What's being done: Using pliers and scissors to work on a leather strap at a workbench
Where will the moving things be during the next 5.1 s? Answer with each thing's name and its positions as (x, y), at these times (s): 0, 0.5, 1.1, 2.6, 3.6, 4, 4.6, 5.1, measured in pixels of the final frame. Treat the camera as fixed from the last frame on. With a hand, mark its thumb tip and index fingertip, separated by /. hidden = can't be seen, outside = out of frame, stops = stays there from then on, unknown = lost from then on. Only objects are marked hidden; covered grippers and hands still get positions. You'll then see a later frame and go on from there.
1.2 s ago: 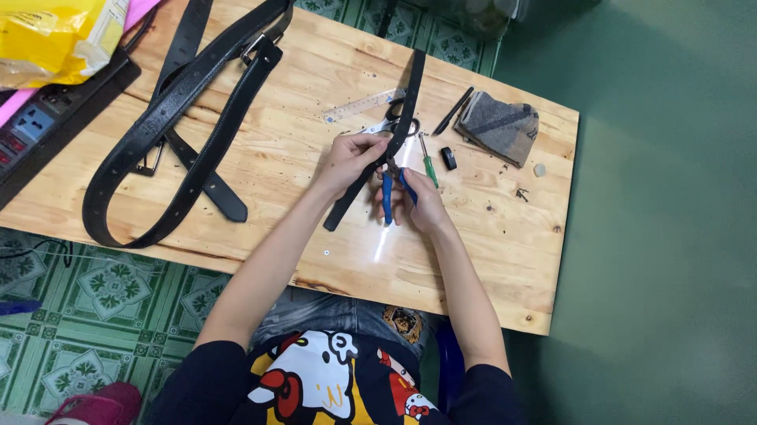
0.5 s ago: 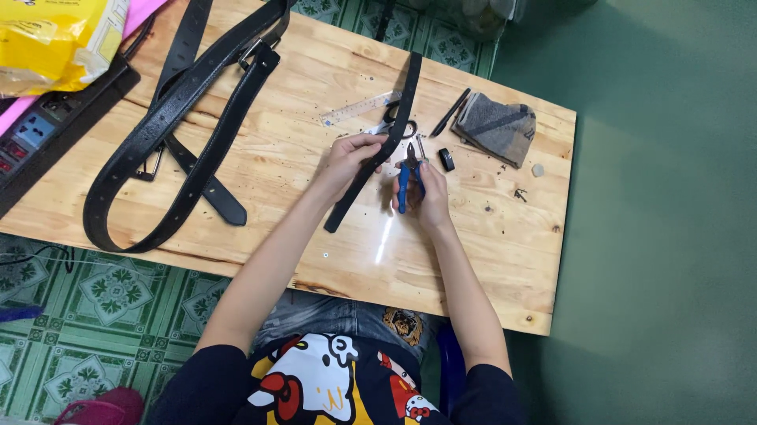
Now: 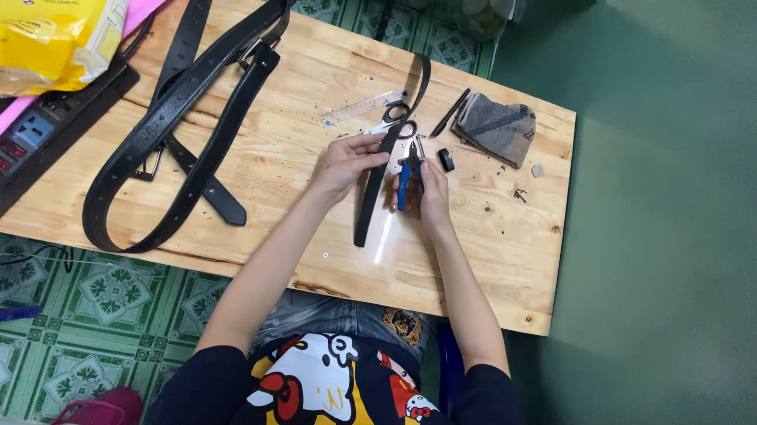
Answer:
blue-handled cutting pliers: (410, 174) (404, 178) (402, 180) stops
left hand: (390, 160)/(385, 134) (394, 164)/(390, 130) (393, 172)/(395, 133) (381, 170)/(389, 144) (376, 168)/(391, 149) (375, 169)/(389, 148) (376, 171)/(388, 142) (384, 151)/(389, 146)
right hand: (424, 162)/(399, 160) (421, 165)/(394, 164) (405, 174)/(390, 173) (400, 173)/(386, 177) (401, 178)/(382, 179) (400, 177)/(384, 183) (402, 178)/(382, 180) (405, 176)/(384, 175)

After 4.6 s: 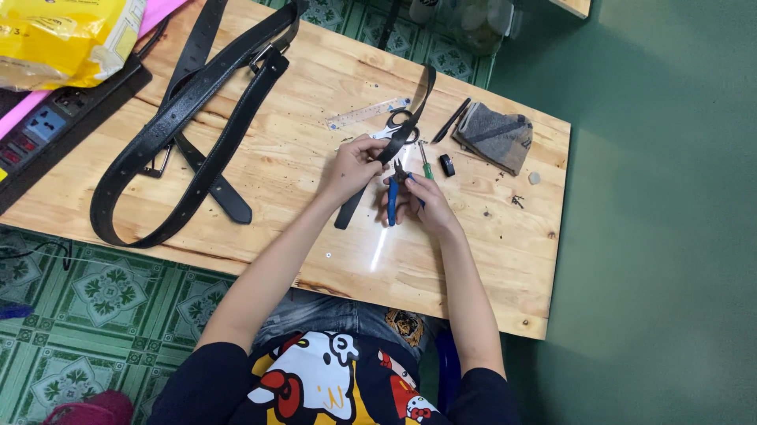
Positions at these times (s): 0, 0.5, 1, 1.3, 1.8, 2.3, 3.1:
left hand: (381, 172)/(393, 144) (389, 153)/(394, 149) (395, 162)/(390, 158) (396, 165)/(385, 161) (392, 156)/(398, 140) (391, 161)/(396, 151) (389, 162)/(392, 160)

